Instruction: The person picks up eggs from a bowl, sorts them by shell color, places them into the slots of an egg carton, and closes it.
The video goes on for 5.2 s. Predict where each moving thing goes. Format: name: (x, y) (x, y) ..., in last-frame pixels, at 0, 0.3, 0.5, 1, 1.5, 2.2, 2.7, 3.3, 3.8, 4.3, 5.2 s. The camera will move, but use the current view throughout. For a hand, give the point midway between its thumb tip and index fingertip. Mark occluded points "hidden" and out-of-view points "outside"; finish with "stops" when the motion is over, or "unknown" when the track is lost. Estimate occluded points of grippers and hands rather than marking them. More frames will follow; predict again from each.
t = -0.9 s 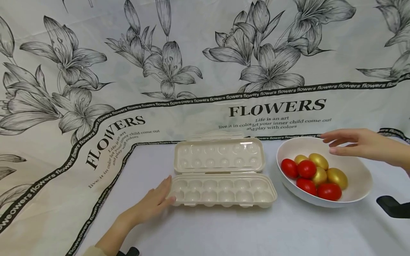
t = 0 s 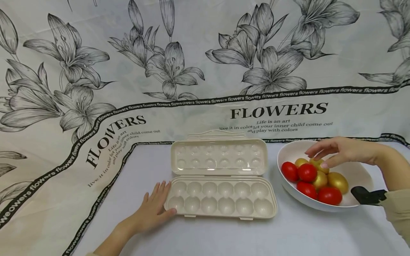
red egg: (307, 173) (307, 173) (307, 173) (306, 173) (305, 173) (303, 157) (300, 147) (286, 147) (279, 144) (264, 148) (237, 152)
right hand: (319, 159) (316, 164) (316, 166) (309, 170) (308, 171) (306, 155) (304, 147) (291, 146) (283, 141) (267, 145) (241, 150)

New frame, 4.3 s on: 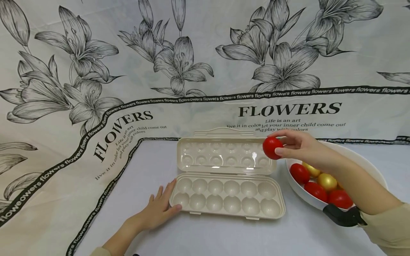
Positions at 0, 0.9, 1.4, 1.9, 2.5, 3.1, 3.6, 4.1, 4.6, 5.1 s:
red egg: (274, 148) (246, 151) (231, 154) (217, 157) (199, 166) (187, 179) (183, 182) stops
right hand: (277, 144) (250, 149) (236, 151) (221, 154) (202, 163) (190, 176) (186, 181) (185, 183) (187, 183) (187, 179)

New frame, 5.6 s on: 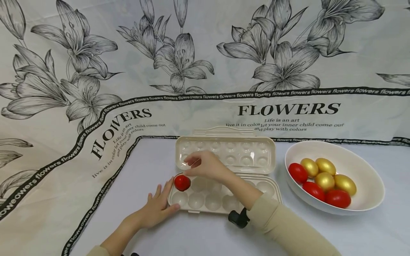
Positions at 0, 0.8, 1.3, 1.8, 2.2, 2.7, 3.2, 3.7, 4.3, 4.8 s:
right hand: (191, 167) (224, 141) (256, 131) (282, 131) (295, 135) (306, 134) (310, 139) (308, 148) (304, 165) (304, 166)

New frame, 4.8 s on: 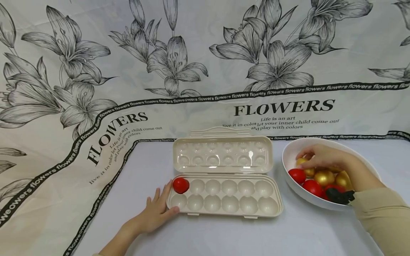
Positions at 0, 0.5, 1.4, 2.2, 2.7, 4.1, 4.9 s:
gold egg: (306, 167) (305, 165) (302, 156) (301, 149) (298, 147) (254, 163) (220, 186)
right hand: (301, 164) (301, 162) (300, 152) (301, 145) (298, 144) (255, 158) (220, 183)

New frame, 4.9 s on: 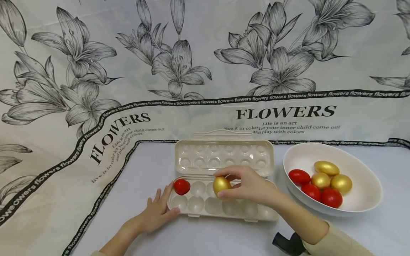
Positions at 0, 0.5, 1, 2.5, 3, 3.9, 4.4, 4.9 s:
gold egg: (222, 188) (205, 194) (191, 202) (179, 199) stops
right hand: (222, 185) (205, 193) (192, 200) (181, 196) (182, 199) (198, 190) (214, 182) (237, 169)

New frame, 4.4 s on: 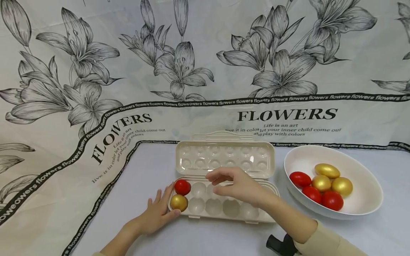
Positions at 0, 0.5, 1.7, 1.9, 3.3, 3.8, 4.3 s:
right hand: (215, 183) (239, 170) (302, 138) (308, 137) (321, 165) unknown

